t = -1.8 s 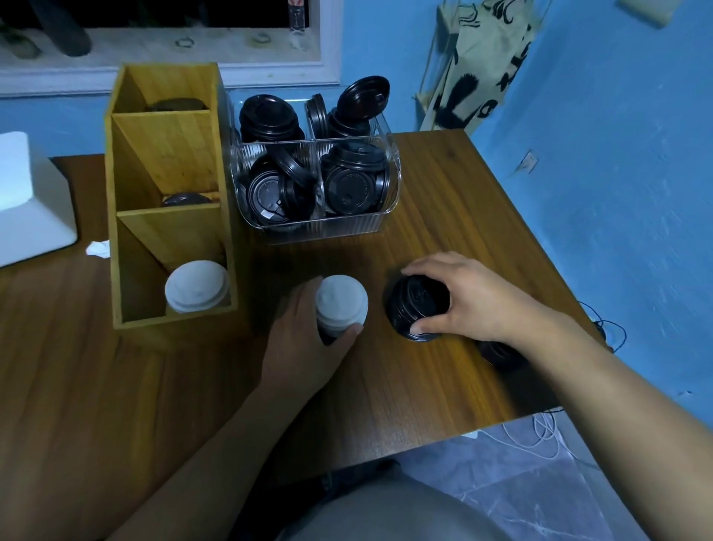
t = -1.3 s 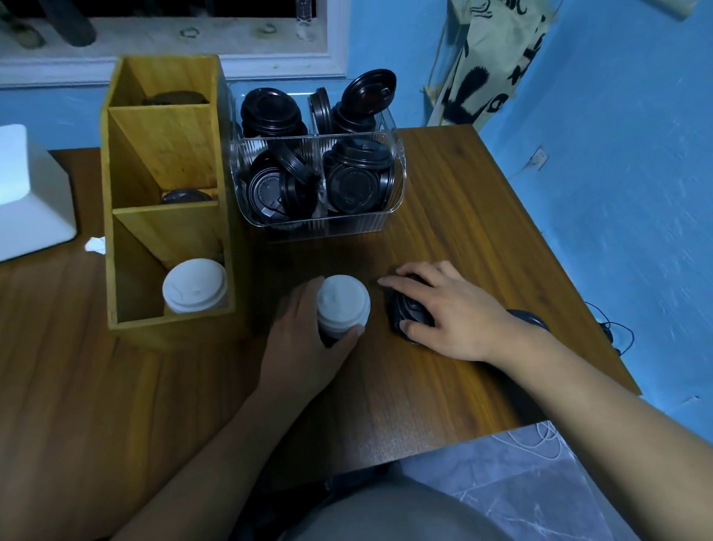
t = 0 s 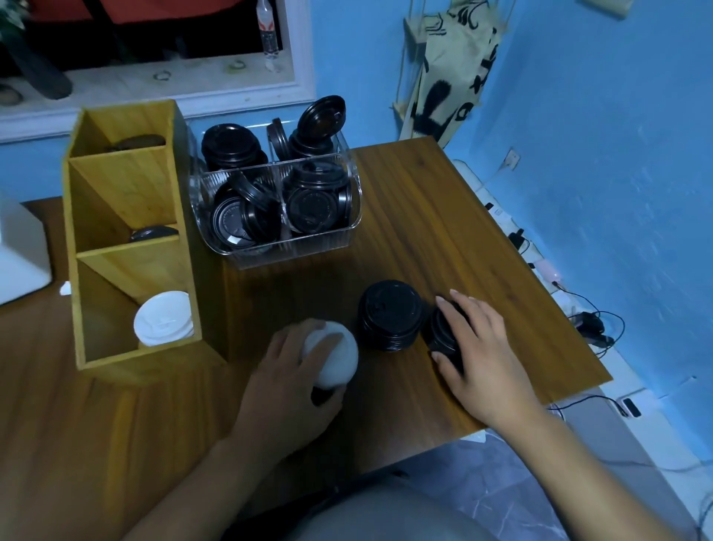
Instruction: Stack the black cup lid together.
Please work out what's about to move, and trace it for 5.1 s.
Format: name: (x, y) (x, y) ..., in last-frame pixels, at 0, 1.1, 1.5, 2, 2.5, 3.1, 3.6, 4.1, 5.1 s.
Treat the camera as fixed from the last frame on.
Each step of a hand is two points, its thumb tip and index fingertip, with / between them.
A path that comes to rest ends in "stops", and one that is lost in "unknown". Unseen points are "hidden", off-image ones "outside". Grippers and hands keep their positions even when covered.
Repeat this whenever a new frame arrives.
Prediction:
stack of white cup lids: (330, 355) (484, 357) (489, 259) (477, 231) stops
stack of large black lids: (390, 315) (373, 307) (386, 260) (386, 232) stops
stack of small black lids: (447, 332) (442, 310) (451, 252) (434, 224) stops
black cup lid: (255, 194) (255, 194) (255, 194) (255, 194) (255, 194) (262, 242) (305, 330) (304, 335) (313, 328)
left hand: (344, 392)/(336, 336) (432, 358)/(431, 307) (452, 289)/(444, 246) (443, 272)/(421, 217) (306, 261)/(259, 224) (256, 247)/(241, 241) (298, 337)/(280, 321) (313, 358)/(288, 296) (312, 347)/(298, 290)
right hand: (435, 355)/(443, 300) (486, 384)/(482, 349) (496, 279)/(494, 246) (480, 262)/(484, 222) (392, 320)/(371, 288) (377, 318)/(365, 286) (325, 353)/(317, 299) (313, 341)/(314, 316) (325, 219)/(340, 233)

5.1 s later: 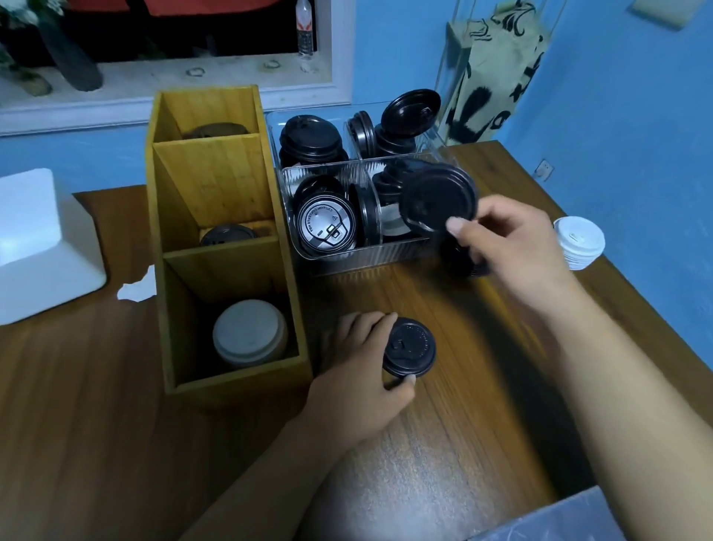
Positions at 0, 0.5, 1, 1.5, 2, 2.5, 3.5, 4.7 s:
black cup lid: (438, 201) (462, 314) (420, 338) (413, 344) stops
large black cup lid: (407, 171) (407, 171) (407, 171) (407, 171) (407, 171) (464, 310) (475, 324) (475, 324)
black cup lid: hidden hidden hidden hidden hidden (397, 183) (397, 183) (469, 376)
right hand: (448, 223)/(462, 239) (471, 314)/(487, 295) (414, 367)/(409, 319) (401, 366)/(399, 327) (420, 200)/(429, 155) (470, 342)/(474, 314) (412, 203)/(427, 163) (459, 406)/(479, 364)

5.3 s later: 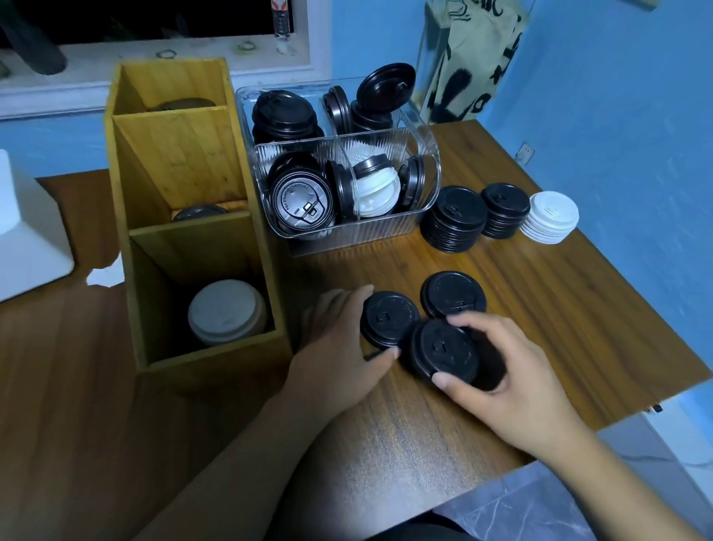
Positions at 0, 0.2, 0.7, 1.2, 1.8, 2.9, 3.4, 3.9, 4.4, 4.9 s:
black cup lid: (444, 351) (413, 319) (394, 318) (389, 315) (389, 315) (390, 316) (389, 316) hidden hidden hidden
black cup lid: (371, 165) (371, 165) (371, 165) (371, 165) (400, 180) (433, 369) (439, 367) (403, 319) (390, 313) (390, 317)
right hand: (438, 381)/(446, 324) (403, 345)/(413, 298) (383, 344)/(388, 304) (375, 172)/(386, 150) (385, 202)/(418, 144) (417, 386)/(447, 320) (441, 407)/(436, 326) (390, 348)/(401, 294) (376, 328)/(380, 295) (347, 266)/(349, 249)

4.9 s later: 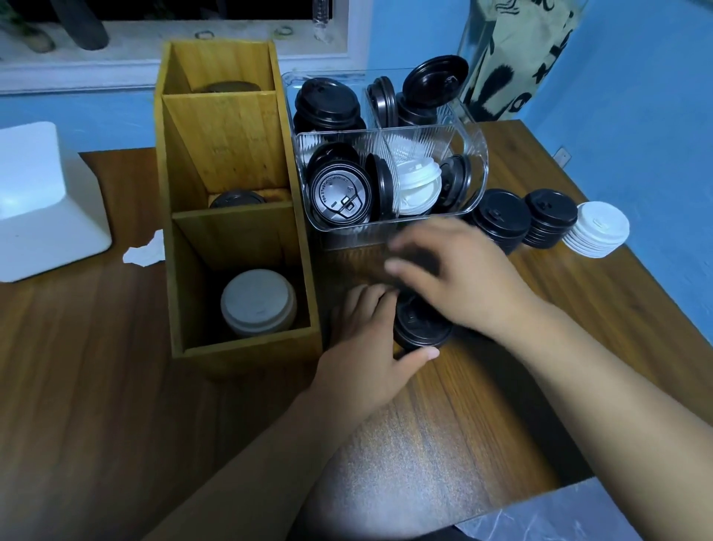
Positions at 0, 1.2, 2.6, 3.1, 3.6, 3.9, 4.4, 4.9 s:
black cup lid: (341, 194) (470, 360) (421, 314) stops
left hand: (436, 347)/(400, 290) (431, 346)/(397, 285) (430, 346)/(389, 269) (431, 349)/(403, 287) (434, 347)/(406, 279) (436, 342)/(410, 286) (436, 339)/(406, 279) (439, 339)/(407, 279)
right hand: (387, 266)/(388, 248) (511, 389)/(500, 389) (433, 339)/(406, 286) (421, 344)/(415, 304) (429, 338)/(438, 329) (425, 327)/(428, 318) (437, 179)/(450, 155) (468, 156)/(472, 136)

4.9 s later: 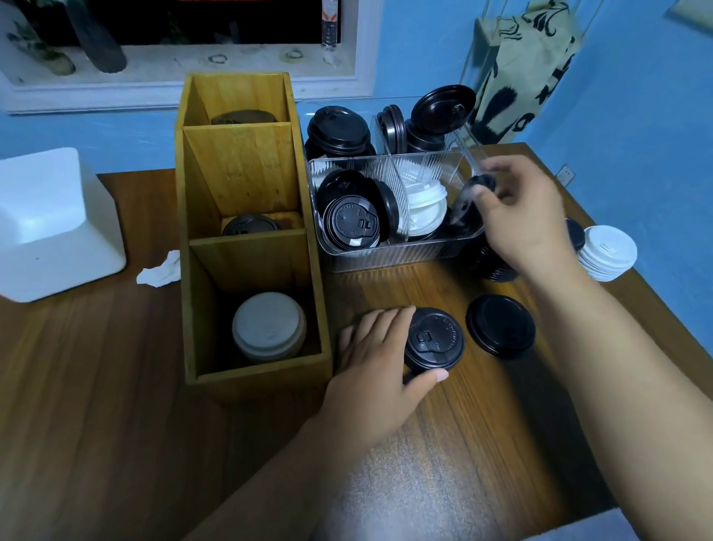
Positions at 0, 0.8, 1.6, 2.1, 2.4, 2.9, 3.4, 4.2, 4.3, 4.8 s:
black cup lid: (472, 201) (489, 387) (442, 347) (435, 336) (430, 334) stops
black cup lid: (351, 222) (351, 222) (351, 222) (351, 222) (351, 222) (341, 221) (354, 223) (363, 220) (361, 219) (423, 239)
left hand: (449, 366)/(416, 304) (443, 366)/(414, 301) (436, 366)/(408, 292) (443, 375)/(411, 303) (443, 362)/(408, 306) (438, 358)/(403, 295) stops
right hand: (476, 184)/(480, 165) (531, 385)/(523, 387) (435, 377)/(448, 324) (410, 370)/(425, 312) (409, 293)/(422, 294) (354, 226)/(337, 191) (373, 217)/(354, 185) (367, 219)/(368, 199) (369, 218)/(373, 199) (439, 238)/(430, 235)

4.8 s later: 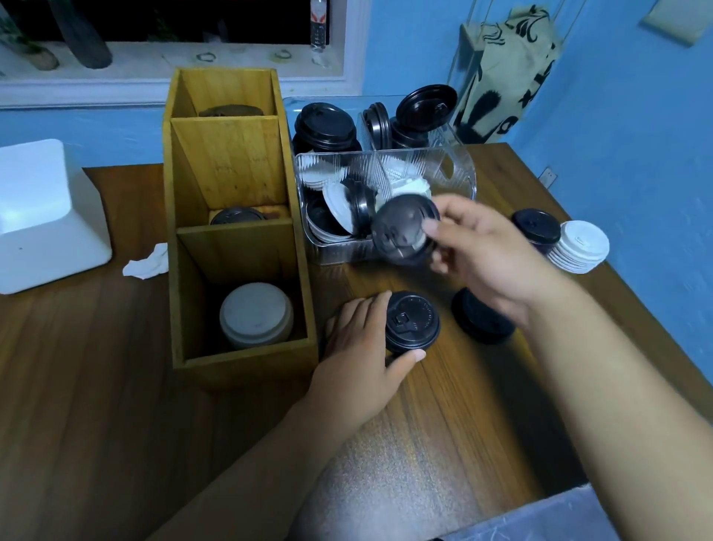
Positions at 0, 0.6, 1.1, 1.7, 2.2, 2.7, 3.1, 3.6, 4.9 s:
large black cup lid: (481, 316) (481, 316) (481, 316) (481, 316) (481, 316) (481, 316) (481, 316) (481, 316) (582, 345)
black cup lid: (405, 229) (423, 301) (412, 316) (416, 321) (415, 320) (415, 320) (408, 316) (396, 306) (406, 303)
large black cup lid: (360, 205) (360, 205) (360, 205) (360, 205) (360, 205) (365, 160) (463, 318) (470, 382) (591, 399)
left hand: (423, 345)/(389, 286) (421, 348)/(388, 283) (421, 348)/(383, 281) (424, 345)/(392, 291) (427, 343)/(389, 287) (426, 344)/(389, 287) (422, 340)/(385, 284) (410, 331)/(366, 270) (523, 355)/(510, 300)
right hand: (421, 228)/(412, 225) (445, 306)/(435, 280) (436, 314)/(415, 285) (414, 320)/(404, 285) (367, 198)/(370, 177) (374, 173)/(381, 130) (480, 352)/(483, 324) (530, 412)/(503, 390) (586, 436)/(577, 351)

